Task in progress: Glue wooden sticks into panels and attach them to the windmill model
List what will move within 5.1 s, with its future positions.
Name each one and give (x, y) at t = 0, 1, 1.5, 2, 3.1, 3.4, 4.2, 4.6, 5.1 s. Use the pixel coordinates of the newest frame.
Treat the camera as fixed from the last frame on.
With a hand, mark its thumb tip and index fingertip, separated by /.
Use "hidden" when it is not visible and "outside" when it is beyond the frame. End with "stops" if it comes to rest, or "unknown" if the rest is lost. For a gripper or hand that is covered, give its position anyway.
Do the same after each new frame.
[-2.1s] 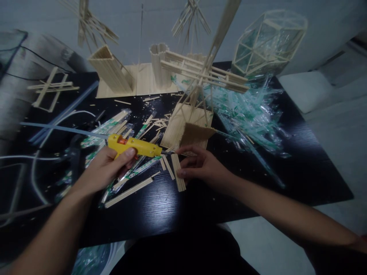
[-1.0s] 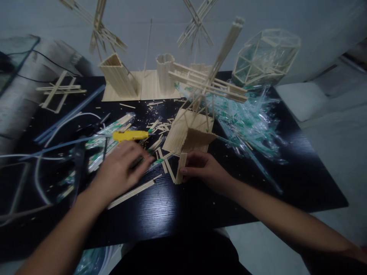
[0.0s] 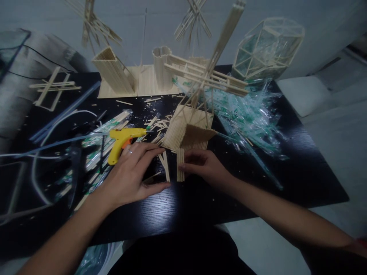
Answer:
small panel of glued wooden sticks: (181, 165) (176, 171) (176, 171) (176, 171) (175, 173) (175, 173) (175, 173) (160, 164) (157, 159)
left hand: (167, 181)/(164, 151) (172, 187)/(169, 155) (171, 192)/(171, 151) (170, 188)/(174, 159) (172, 189)/(172, 155) (171, 189)/(172, 156) (170, 190)/(172, 158) (159, 185)/(150, 147) (154, 178)/(149, 145)
right hand: (178, 170)/(181, 164) (172, 177)/(175, 168) (174, 176)/(177, 167) (174, 178)/(177, 168) (174, 179)/(177, 171) (173, 179)/(177, 171) (173, 170)/(175, 171) (181, 158)/(176, 161) (173, 180)/(173, 174)

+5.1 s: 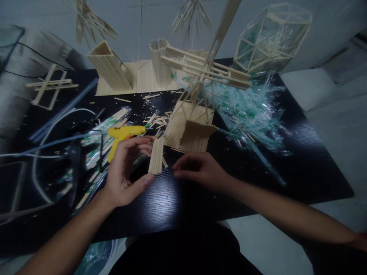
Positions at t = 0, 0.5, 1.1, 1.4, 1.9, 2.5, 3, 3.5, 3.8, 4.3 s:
yellow hot glue gun: (123, 134) (123, 134) (123, 134) (123, 134) (123, 134) (123, 134) (123, 134) (123, 135) (123, 134) (110, 127)
small panel of glued wooden sticks: (156, 157) (135, 138) (147, 145) (155, 151) (175, 167) (176, 172) (176, 172) (179, 162) stops
left hand: (154, 176)/(148, 142) (117, 145)/(137, 136) (134, 158)/(144, 139) (154, 170)/(147, 142) (170, 184)/(169, 155) (173, 189)/(172, 159) (173, 189)/(173, 154) (121, 134)/(111, 141) (131, 137)/(116, 152) (119, 135)/(118, 143)
right hand: (173, 177)/(174, 171) (173, 184)/(175, 175) (175, 189)/(174, 171) (174, 187)/(176, 172) (176, 170)/(175, 166) (174, 179)/(177, 172) (176, 178)/(177, 172) (178, 166)/(178, 161) (179, 162)/(177, 158) (180, 164)/(181, 158)

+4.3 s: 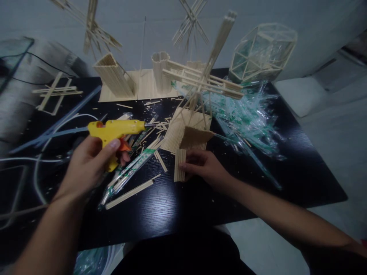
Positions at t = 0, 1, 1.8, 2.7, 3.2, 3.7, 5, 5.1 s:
yellow hot glue gun: (114, 133) (140, 160) (141, 161) (139, 156) (136, 154) (137, 154) (132, 143) (129, 139)
small panel of glued wooden sticks: (180, 165) (186, 159) (185, 161) (183, 167) (182, 168) (182, 168) (180, 175) (181, 174)
left hand: (121, 140)/(119, 147) (139, 172)/(142, 179) (141, 170)/(138, 183) (139, 163)/(132, 178) (137, 163)/(140, 171) (136, 162)/(134, 175) (138, 151)/(132, 165) (138, 146)/(126, 160)
right hand: (179, 168)/(181, 162) (187, 159)/(188, 157) (187, 160)/(187, 158) (184, 167)/(184, 164) (182, 169)/(183, 165) (182, 169)/(182, 165) (182, 176)/(181, 171) (181, 175)/(180, 170)

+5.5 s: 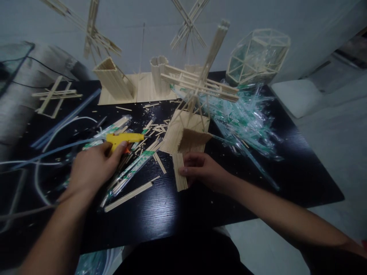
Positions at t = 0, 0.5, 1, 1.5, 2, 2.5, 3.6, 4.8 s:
short wooden stick: (160, 163) (160, 163) (160, 163) (160, 163) (166, 169) (168, 170) (169, 172) hidden
left hand: (126, 143)/(115, 158) (158, 167)/(155, 157) (167, 176)/(157, 148) (166, 173)/(157, 149) (163, 182)/(166, 154) (166, 184)/(169, 155) (168, 190)/(169, 154) (168, 191)/(169, 163)

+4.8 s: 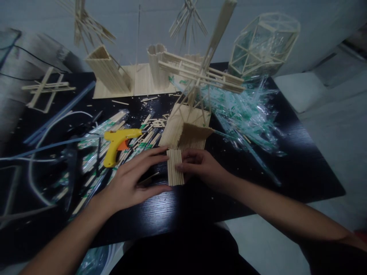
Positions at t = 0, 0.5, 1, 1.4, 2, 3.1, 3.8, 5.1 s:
left hand: (167, 187)/(169, 159) (167, 186)/(171, 168) (167, 186)/(172, 170) (167, 187)/(171, 170) (168, 188)/(170, 163) (168, 186)/(169, 161) (168, 186)/(170, 156) (168, 188)/(169, 152)

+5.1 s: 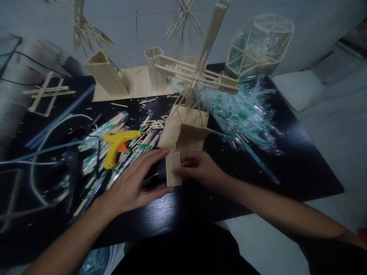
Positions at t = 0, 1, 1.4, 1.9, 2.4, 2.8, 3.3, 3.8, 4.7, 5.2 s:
small panel of glued wooden sticks: (173, 169) (175, 132) (176, 132) (151, 138) (174, 192) (178, 192) stops
thin wooden stick: hidden (175, 152) (175, 152) (174, 152) (179, 156) (180, 157) (180, 161) (180, 161) (178, 167) (180, 165)
left hand: (167, 188)/(167, 153) (172, 132)/(164, 139) (175, 132)/(166, 140) (135, 134)/(132, 144) (164, 183)/(160, 192) (169, 182)/(165, 181) (130, 180)/(126, 193) (123, 194)/(123, 198) (133, 169)/(130, 169) (121, 174)/(118, 170)
right hand: (173, 176)/(173, 168) (179, 158)/(179, 160) (179, 160)/(179, 160) (181, 157)/(180, 159) (196, 158)/(188, 158) (194, 164)/(189, 162) (195, 163)/(193, 168) (195, 165)/(191, 162) (194, 165)/(191, 165) (196, 163)/(194, 164)

